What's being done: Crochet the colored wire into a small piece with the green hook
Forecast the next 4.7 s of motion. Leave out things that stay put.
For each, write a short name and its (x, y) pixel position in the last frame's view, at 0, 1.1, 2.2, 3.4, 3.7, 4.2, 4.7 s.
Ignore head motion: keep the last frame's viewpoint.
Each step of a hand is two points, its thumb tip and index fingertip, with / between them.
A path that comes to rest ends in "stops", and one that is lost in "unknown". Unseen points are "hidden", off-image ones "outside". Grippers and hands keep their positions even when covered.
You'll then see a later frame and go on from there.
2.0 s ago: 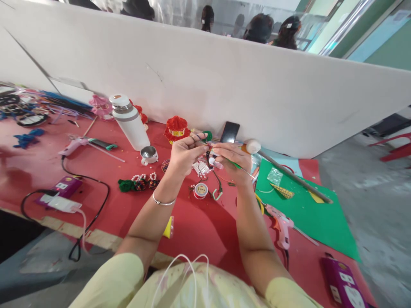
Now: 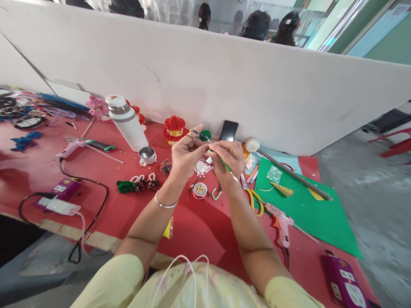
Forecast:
green crochet hook: (227, 166) (240, 161) (239, 161) (240, 162) (243, 158) (239, 161) (243, 158)
left hand: (214, 144)/(204, 124) (208, 150)/(208, 139) (212, 146)/(208, 135) (208, 152)/(210, 141) (208, 153)/(210, 140) (205, 150)/(208, 140) (209, 150)/(212, 143)
right hand: (210, 153)/(207, 147) (222, 159)/(216, 157) (223, 158)/(215, 155) (223, 161)/(217, 159) (228, 155)/(219, 155) (220, 157)/(215, 155) (229, 157)/(219, 157)

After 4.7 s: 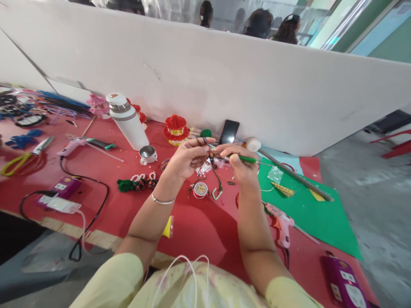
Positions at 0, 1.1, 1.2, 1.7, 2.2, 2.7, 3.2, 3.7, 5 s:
green crochet hook: (245, 158) (223, 167) (225, 166) (236, 160) (240, 163) (238, 158) (238, 157) (231, 164) (241, 153)
colored wire crochet piece: (211, 154) (208, 147) (209, 147) (209, 154) (205, 154) (213, 156) (210, 151) (212, 146) (209, 151)
left hand: (211, 150)/(213, 143) (215, 144)/(206, 130) (216, 144)/(207, 131) (209, 148)/(209, 137) (206, 153)/(208, 144) (216, 154)/(215, 146) (208, 145)/(207, 139) (215, 145)/(202, 120) (209, 151)/(210, 135)
right hand: (231, 157)/(221, 156) (210, 154)/(208, 146) (210, 155)/(210, 145) (218, 160)/(218, 150) (222, 165)/(219, 157) (222, 159)/(216, 154) (220, 153)/(217, 150) (214, 152)/(213, 146) (230, 147)/(222, 149)

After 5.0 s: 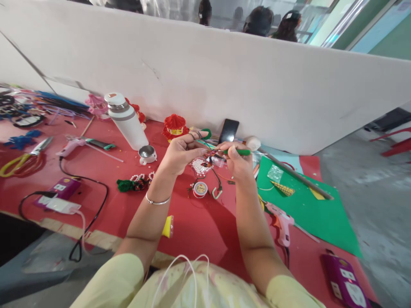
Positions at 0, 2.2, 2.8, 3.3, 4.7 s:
green crochet hook: (240, 152) (237, 158) (238, 164) (233, 163) (235, 172)
colored wire crochet piece: (208, 151) (207, 154) (208, 158) (205, 155) (214, 159)
left hand: (208, 151)/(208, 135) (200, 140)/(206, 132) (205, 152)/(205, 134) (202, 153)/(205, 133) (207, 148)/(213, 139)

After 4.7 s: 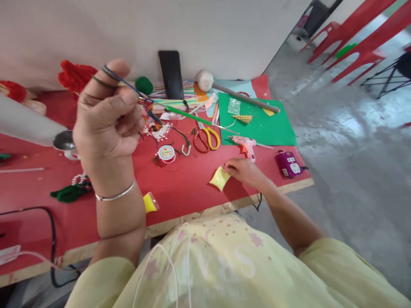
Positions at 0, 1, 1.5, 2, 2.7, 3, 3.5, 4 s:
green crochet hook: (185, 115) (184, 122) (174, 97) (173, 99) (190, 102) (182, 99) (172, 96) (182, 102)
colored wire crochet piece: (149, 108) (146, 109) (134, 99) (133, 100) (148, 104) (140, 98) (134, 98) (146, 104)
pink hot glue gun: (246, 145) (260, 136) stops
pale yellow bead packet: (220, 178) (233, 178) stops
left hand: (128, 93)/(124, 70) (132, 98)/(127, 71) (118, 88)/(101, 65) (117, 88)/(100, 65) (140, 91)/(123, 71) (129, 88)/(116, 69) (120, 86)/(105, 66) (129, 93)/(115, 70)
right hand: (228, 168)/(229, 173) (262, 143)/(268, 140) unknown

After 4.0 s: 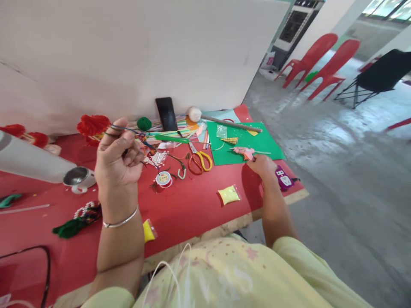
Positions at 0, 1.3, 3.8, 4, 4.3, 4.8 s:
green crochet hook: (172, 139) (169, 141) (162, 139) (161, 140) (160, 140) (161, 143)
colored wire crochet piece: (145, 143) (143, 141) (136, 140) stops
pink hot glue gun: (247, 154) (255, 163) (269, 155) (280, 146) (269, 150) (257, 155)
left hand: (132, 137)/(123, 124) (133, 138)/(125, 125) (128, 139)/(116, 126) (127, 139)/(114, 126) (125, 141)/(112, 127) (127, 139)/(116, 128)
right hand: (247, 161)/(251, 161) (261, 176)/(261, 166) (270, 161)/(269, 159) (287, 152)/(277, 158) (269, 157)/(267, 155) (258, 167)/(255, 160)

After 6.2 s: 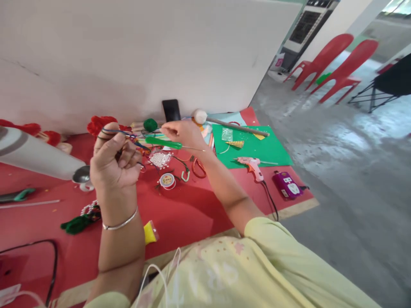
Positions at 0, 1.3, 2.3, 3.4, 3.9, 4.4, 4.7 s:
green crochet hook: (163, 143) (177, 142) (194, 142) (195, 132) (191, 134) stops
colored wire crochet piece: (137, 141) (151, 139) (156, 134) (162, 133) stops
left hand: (127, 138)/(115, 130) (145, 134)/(139, 132) (152, 129)/(144, 124) (155, 136)/(142, 120) (153, 131)/(134, 110) (154, 132)/(131, 109) (153, 133)/(130, 109)

